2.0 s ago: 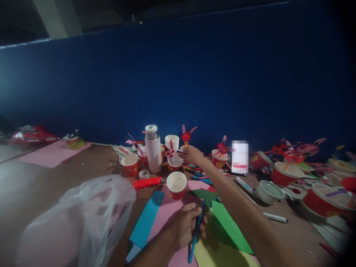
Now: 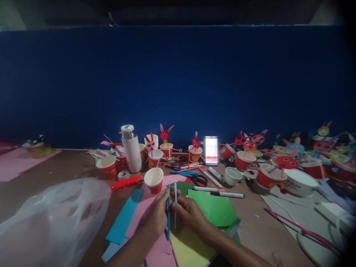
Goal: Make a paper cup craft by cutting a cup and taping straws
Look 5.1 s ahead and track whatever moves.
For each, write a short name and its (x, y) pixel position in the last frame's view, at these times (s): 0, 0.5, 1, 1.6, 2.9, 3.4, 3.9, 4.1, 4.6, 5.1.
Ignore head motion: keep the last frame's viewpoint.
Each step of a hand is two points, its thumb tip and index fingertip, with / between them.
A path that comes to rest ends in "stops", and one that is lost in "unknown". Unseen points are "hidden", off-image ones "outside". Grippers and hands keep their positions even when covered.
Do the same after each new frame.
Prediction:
blue straw: (169, 213) (170, 220) (171, 220) (171, 221) (169, 216) (169, 212) stops
pale blue-white straw: (176, 205) (175, 207) (175, 208) (174, 210) (168, 209) hidden hidden hidden hidden hidden
right hand: (173, 203)/(175, 211) (172, 206)/(179, 214) (173, 207)/(181, 217) (171, 207)/(179, 218) (178, 199)/(181, 207) (190, 168)/(189, 170) (190, 169)/(191, 170) (189, 171)/(191, 169) (190, 172)/(188, 172) (189, 166)/(187, 166)

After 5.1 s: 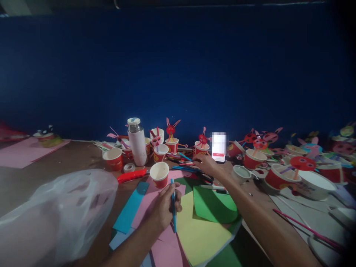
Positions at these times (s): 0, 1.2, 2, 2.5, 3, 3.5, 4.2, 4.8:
blue straw: (174, 206) (175, 208) (177, 211) stops
blue straw: (187, 158) (182, 202) (180, 206) (180, 207) (181, 209) stops
left hand: (175, 183)/(178, 186) (177, 186)/(181, 184) (179, 187)/(182, 184) (180, 188)/(184, 185) (181, 189)/(185, 185) (183, 192)/(184, 185) stops
right hand: (194, 162)/(192, 162) (182, 211)/(185, 212) (180, 211)/(183, 212) (179, 210)/(184, 218) (179, 213)/(185, 220) (179, 212)/(184, 220) (179, 216)/(184, 224) (178, 217)/(183, 224)

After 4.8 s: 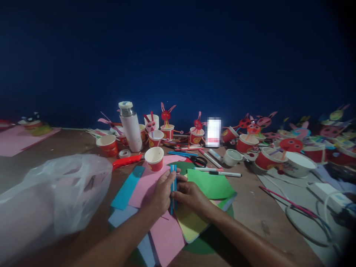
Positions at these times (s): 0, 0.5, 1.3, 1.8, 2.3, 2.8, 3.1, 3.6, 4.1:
blue straw: (171, 191) (172, 191) (172, 191) (172, 191) (162, 184) (159, 185) (158, 185) (158, 185) (164, 189)
blue straw: (175, 188) (175, 189) (176, 188) (175, 188) (165, 181) (162, 182) (162, 182) (161, 183) (167, 187)
paper cup craft with pink bunny face: (156, 138) (156, 138) (156, 138) (156, 138) (156, 138) (151, 138) (151, 139) (164, 138) (190, 159)
left hand: (177, 171)/(180, 168) (177, 172)/(180, 169) (176, 171)/(181, 170) (179, 171)/(181, 172) (165, 163)/(167, 165) (165, 163)/(168, 167) (163, 163)/(167, 167) (166, 164)/(167, 167) (172, 167)/(171, 173)
right hand: (172, 195)/(177, 200) (172, 195)/(174, 201) (172, 194)/(177, 202) (171, 195)/(174, 202) (182, 173)/(183, 181) (162, 141)/(160, 138) (157, 141)/(156, 139) (169, 141)/(169, 142) (200, 164)/(197, 162)

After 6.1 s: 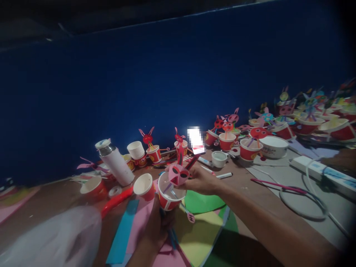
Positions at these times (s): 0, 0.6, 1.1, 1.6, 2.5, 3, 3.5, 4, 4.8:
blue straw: (171, 237) (172, 236) (172, 233) (172, 234) hidden hidden hidden (171, 230) (170, 230)
left hand: (159, 193)/(172, 207) (162, 194)/(169, 210) (164, 194)/(169, 209) (161, 195)/(169, 206) (166, 197)/(175, 200) (165, 199)/(173, 197) (168, 200)/(172, 201) (161, 195)/(167, 207) (160, 194)/(170, 207)
right hand: (175, 186)/(167, 177) (175, 188)/(170, 185) (176, 192)/(173, 187) (176, 192)/(174, 191) (175, 193)/(167, 182) (173, 190)/(169, 184) (174, 194)/(173, 189) (175, 190)/(169, 184) (177, 187)/(170, 174)

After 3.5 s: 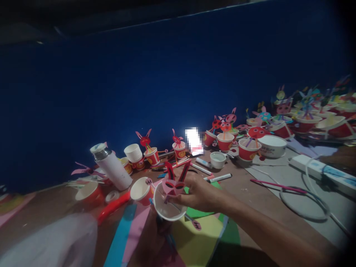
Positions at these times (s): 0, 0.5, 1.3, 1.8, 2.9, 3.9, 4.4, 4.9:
blue straw: hidden (169, 237) (168, 237) (164, 232) (164, 232) (159, 224) stops
blue straw: hidden hidden hidden (168, 230) (166, 229) (163, 222) stops
paper cup craft with pink bunny face: (170, 202) (170, 198) (166, 196) (160, 190) (165, 178) (138, 169) stops
left hand: (166, 206)/(169, 206) (158, 201)/(165, 213) (157, 199)/(168, 213) (155, 197)/(166, 203) (159, 199)/(170, 203) (163, 202)/(172, 201) stops
right hand: (171, 200)/(169, 195) (171, 196)/(165, 189) (173, 192)/(166, 179) (173, 178)/(169, 173) (170, 176)/(171, 157) (143, 171)/(142, 157) (143, 172)/(141, 158) (145, 176)/(142, 159)

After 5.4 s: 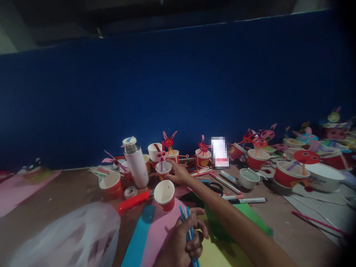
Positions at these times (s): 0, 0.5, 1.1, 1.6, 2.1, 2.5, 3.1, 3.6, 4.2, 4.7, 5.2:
paper cup craft with red bunny face: (203, 158) (203, 158) (202, 157) (194, 154) (184, 158) (186, 157) (187, 156) (191, 158) (189, 158) stops
right hand: (166, 177)/(165, 160) (172, 177)/(170, 159) (200, 159)/(201, 155) (201, 155)/(200, 157) (190, 159)/(189, 161) (193, 157)/(191, 158) (193, 157)/(191, 159) (194, 159)/(193, 156) (195, 158)/(192, 157) (194, 158)/(192, 156) (194, 146)/(192, 145)

